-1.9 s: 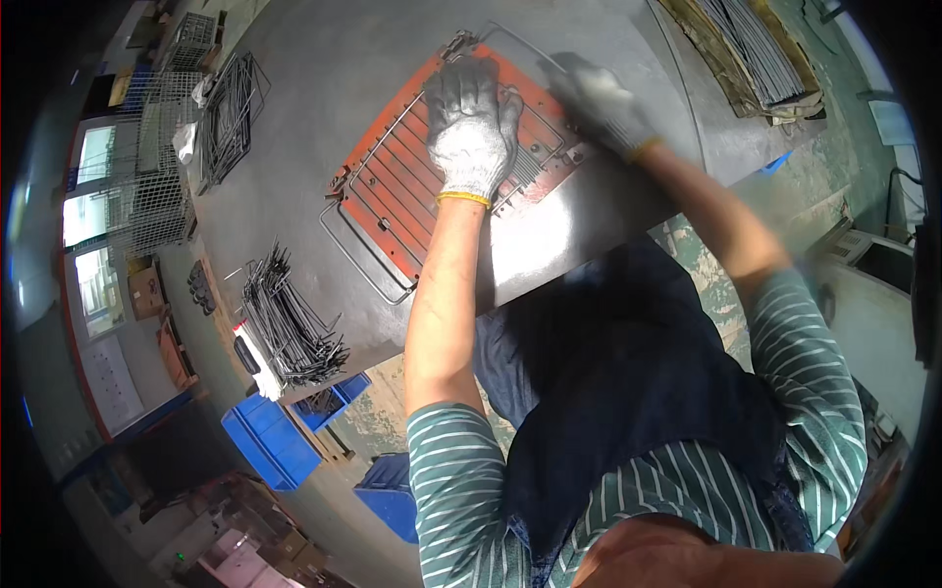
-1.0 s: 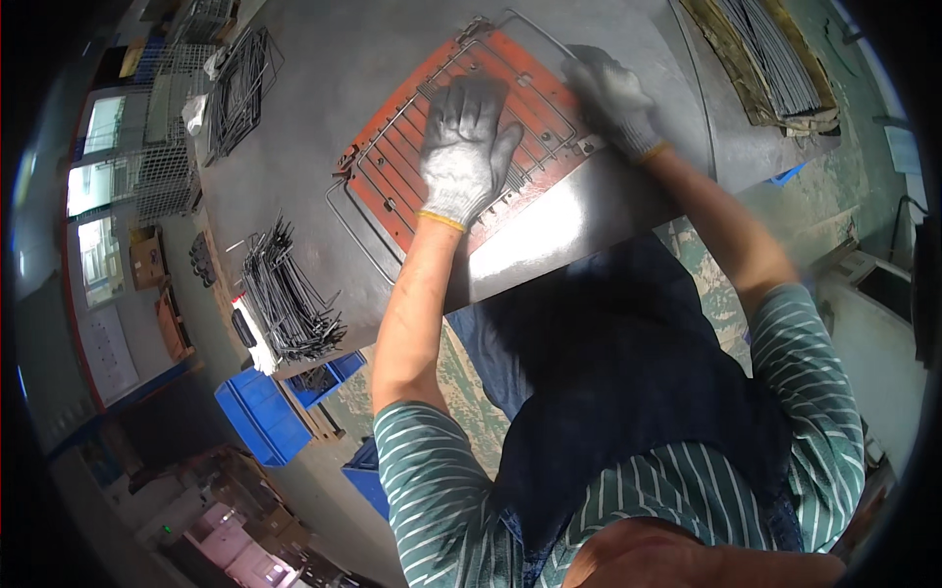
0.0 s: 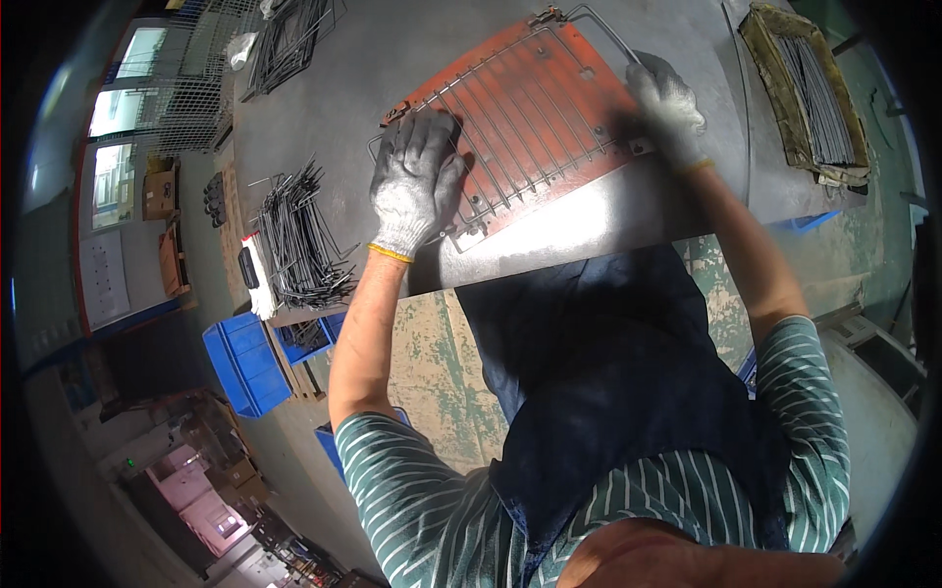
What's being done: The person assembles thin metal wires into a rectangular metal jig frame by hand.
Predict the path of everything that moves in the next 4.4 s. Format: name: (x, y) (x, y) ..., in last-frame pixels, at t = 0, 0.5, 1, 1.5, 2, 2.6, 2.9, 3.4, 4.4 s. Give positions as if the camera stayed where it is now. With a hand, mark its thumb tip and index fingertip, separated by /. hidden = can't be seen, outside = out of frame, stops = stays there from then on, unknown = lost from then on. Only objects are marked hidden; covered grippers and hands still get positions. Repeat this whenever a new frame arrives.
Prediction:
single straight metal wire: hidden hidden hidden (462, 71) (455, 49) (538, 54) (776, 65) hidden hidden
left hand: (470, 169)/(457, 122) (500, 170)/(474, 122) (534, 113)/(497, 70) (497, 53)/(457, 47) (472, 47)/(442, 44) outside (522, 186)/(488, 122) (507, 182)/(483, 141) (309, 222)/(297, 232)
right hand: (628, 93)/(632, 64) (637, 75)/(637, 60) (639, 72)/(637, 61) (636, 87)/(631, 70) (635, 74)/(640, 63) (566, 113)/(549, 100) (755, 40)/(758, 37) (830, 87)/(844, 84) (661, 85)/(665, 68)

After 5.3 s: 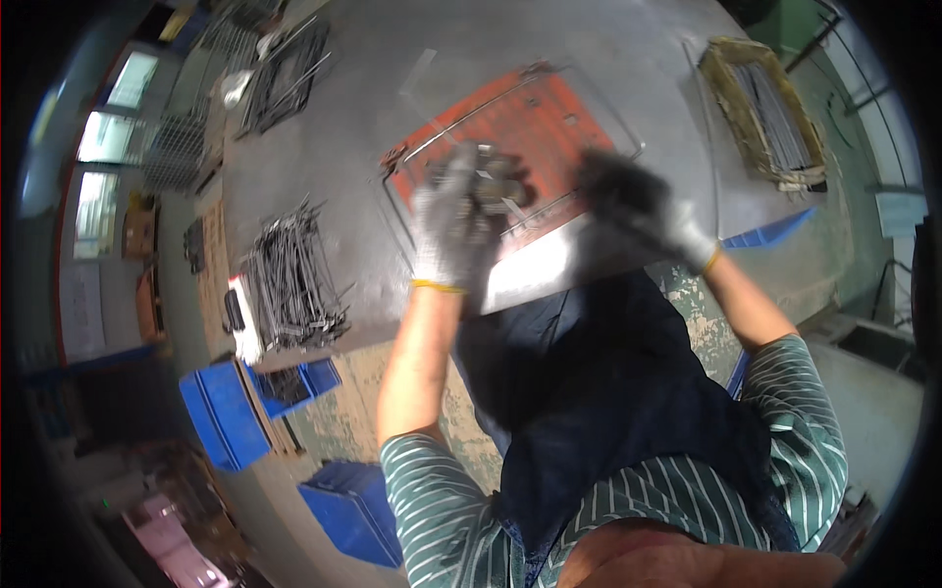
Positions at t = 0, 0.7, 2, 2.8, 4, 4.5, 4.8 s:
red-orange jig with wide wire handles: (503, 159) (503, 159) (504, 171) (511, 162) (500, 164) (540, 115) (583, 15)
bunch of straight metal wires: (515, 147) (515, 147) (515, 147) (515, 147) (499, 164) (540, 115) (583, 14)
bent metal wire: (478, 169) (574, 118) (574, 128) (574, 128) hidden hidden hidden
bent metal wire: hidden hidden (297, 251) (442, 194) (432, 212) hidden hidden
left hand: (465, 145)/(487, 150) (576, 128)/(556, 108) (320, 241)/(304, 250) (456, 174)/(467, 185) (409, 198)/(373, 177) (482, 191)/(500, 209) (571, 94)/(555, 106)
right hand: (602, 206)/(593, 162) (599, 174)/(595, 174) (642, 142)/(631, 131) (514, 251)/(484, 230) (535, 243)/(520, 230) (608, 247)/(606, 236) (619, 250)/(615, 237)

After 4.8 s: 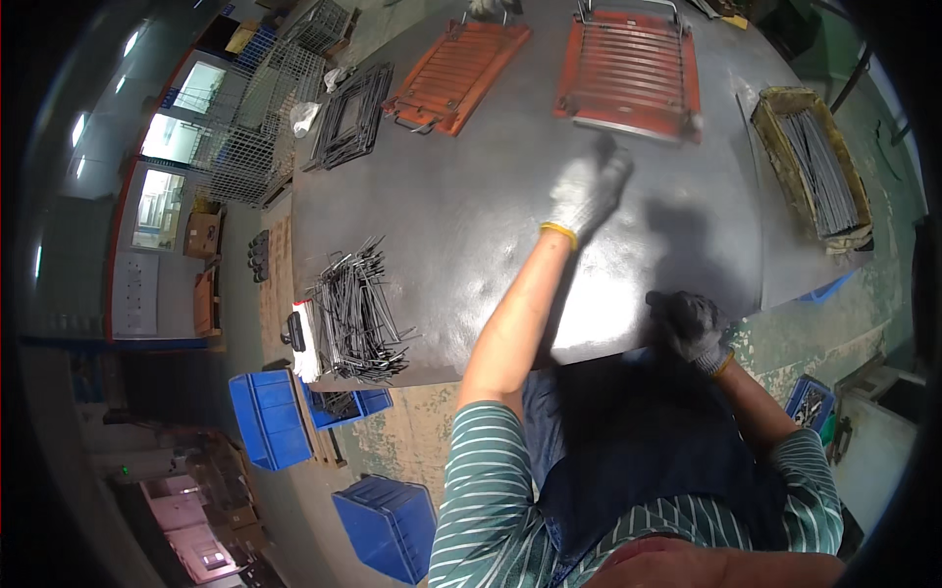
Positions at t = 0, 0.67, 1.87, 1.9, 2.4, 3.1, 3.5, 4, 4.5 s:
red-orange jig with wide wire handles: (629, 71) outside outside outside outside hidden hidden hidden hidden
orange jig with narrow handles: (458, 76) (455, 98) (557, 251) (564, 248) (569, 247) (561, 237) (562, 229) stops
bunch of straight metal wires: hidden hidden (802, 166) (801, 165) (818, 150) (754, 182) (612, 273) (611, 299) (622, 322)
left hand: (619, 158)/(605, 168) (410, 167)/(424, 146) (466, 308)/(485, 316) (467, 304)/(487, 312) (446, 277)/(467, 282) (451, 272)/(460, 269) (637, 304)/(626, 278) (629, 321)/(625, 299) (649, 344)/(658, 313)
right hand: (661, 313)/(657, 301) (665, 316)/(657, 300) (792, 171)/(809, 169) (796, 169)/(809, 167) (813, 150)/(815, 159) (750, 182)/(735, 174) (635, 301)/(635, 290) (633, 324)/(617, 303) (626, 340)/(613, 315)

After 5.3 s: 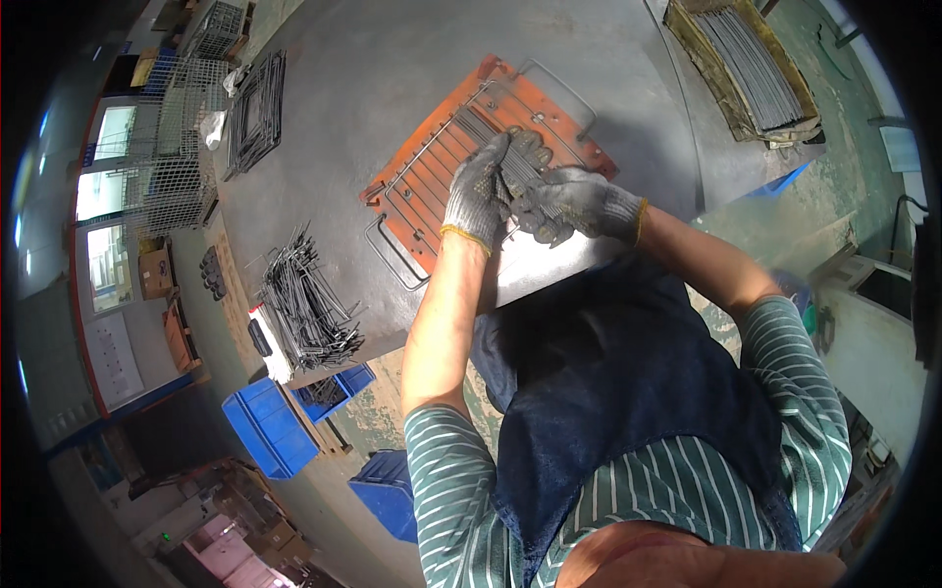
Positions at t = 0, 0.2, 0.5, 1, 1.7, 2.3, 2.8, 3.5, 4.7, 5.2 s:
bunch of straight metal wires: (508, 162) (500, 152) (506, 146) (528, 156) (473, 187) (472, 196) (472, 191) stops
bent metal wire: hidden hidden hidden hidden hidden hidden hidden hidden (461, 178) (531, 136)
left hand: (497, 137)/(518, 131) (497, 130)/(516, 128) (510, 131)/(475, 131) (528, 130)/(511, 95) (505, 185)/(497, 144) (462, 218)/(454, 182) (468, 217)/(441, 177) (520, 217)/(490, 178) (478, 153)/(504, 149) (549, 123)/(545, 143)
right hand: (531, 188)/(513, 196) (535, 182)/(510, 181) (541, 204)/(516, 188) (584, 108)/(584, 88) (577, 110)/(576, 104) (590, 125)/(577, 92) (594, 124)/(578, 94) (589, 122)/(574, 92) (572, 189)/(562, 152) (571, 184)/(571, 164)

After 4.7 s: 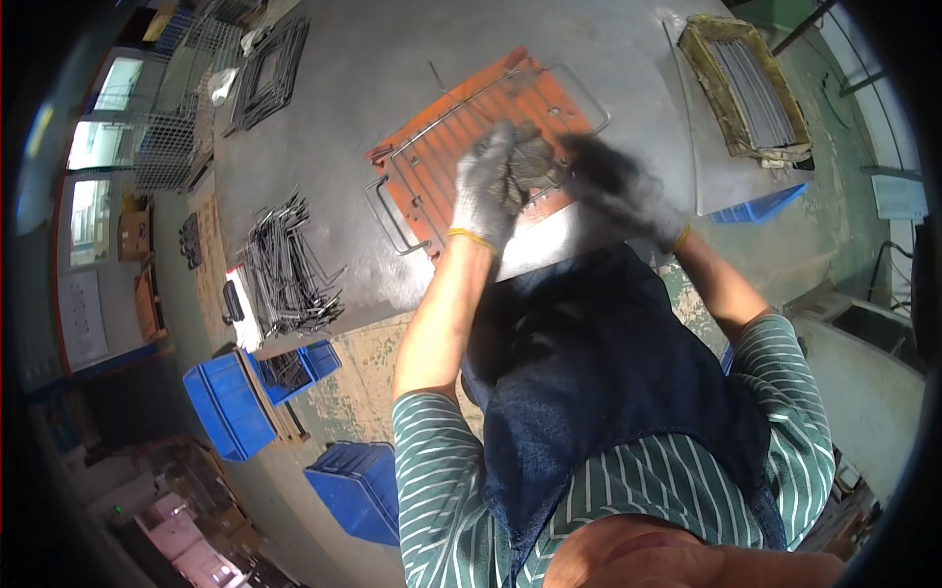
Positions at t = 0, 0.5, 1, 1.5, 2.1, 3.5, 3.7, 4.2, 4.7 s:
bent metal wire: (486, 140) (553, 119) (554, 118) (547, 118) stops
bent metal wire: hidden hidden hidden hidden (273, 248) (453, 204) (431, 199) stops
left hand: (501, 126)/(524, 128) (566, 115)/(558, 134) (566, 117)/(548, 97) (562, 116)/(546, 94) (271, 225)/(270, 235) (409, 185)/(426, 177) (462, 182)/(467, 189) (451, 194)/(441, 170) (449, 192)/(439, 174)
right hand: (581, 175)/(576, 140) (580, 172)/(581, 156) (576, 166)/(577, 163) (593, 157)/(606, 121) (605, 143)/(599, 124) (502, 233)/(485, 208) (496, 238)/(475, 217) (470, 261)/(465, 247) (484, 231)/(461, 219)

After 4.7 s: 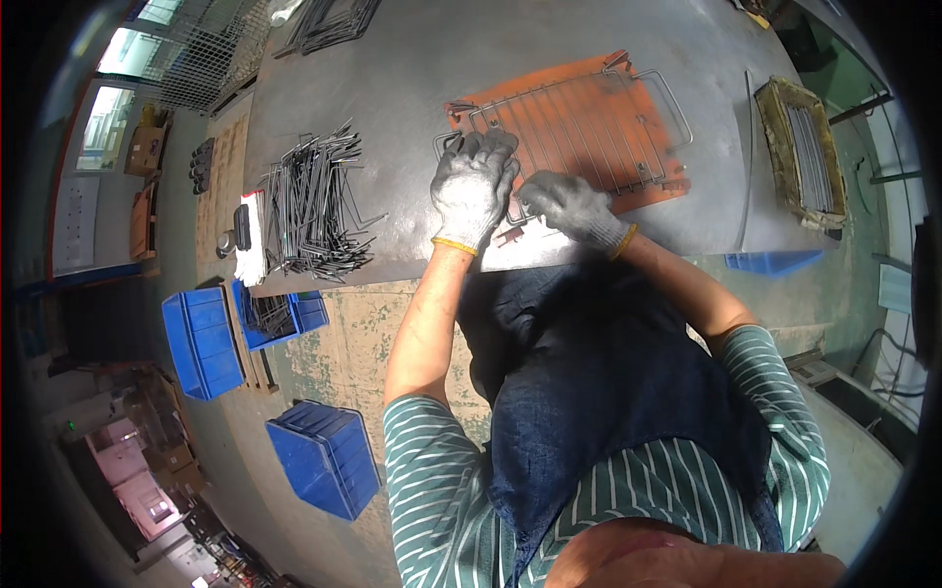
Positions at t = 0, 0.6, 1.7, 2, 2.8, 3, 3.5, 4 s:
orange jig with narrow handles: (568, 143) (568, 143) (567, 146) (576, 135) (674, 24) stops
bunch of straight metal wires: (568, 143) (568, 143) (570, 146) (578, 134) (674, 24) stops
left hand: (517, 165)/(510, 145) (517, 169)/(494, 150) (445, 169)/(443, 186) (485, 198)/(498, 209) (521, 94)/(492, 79) (460, 134)/(442, 115) (447, 127)/(434, 115) (443, 123)/(430, 115)
right hand: (537, 213)/(517, 196) (496, 135)/(494, 117) (711, 175)/(713, 151) (696, 193)/(694, 173) (689, 184)/(683, 166) (681, 172)/(679, 154) (664, 148)/(662, 132) (663, 146)/(659, 137)

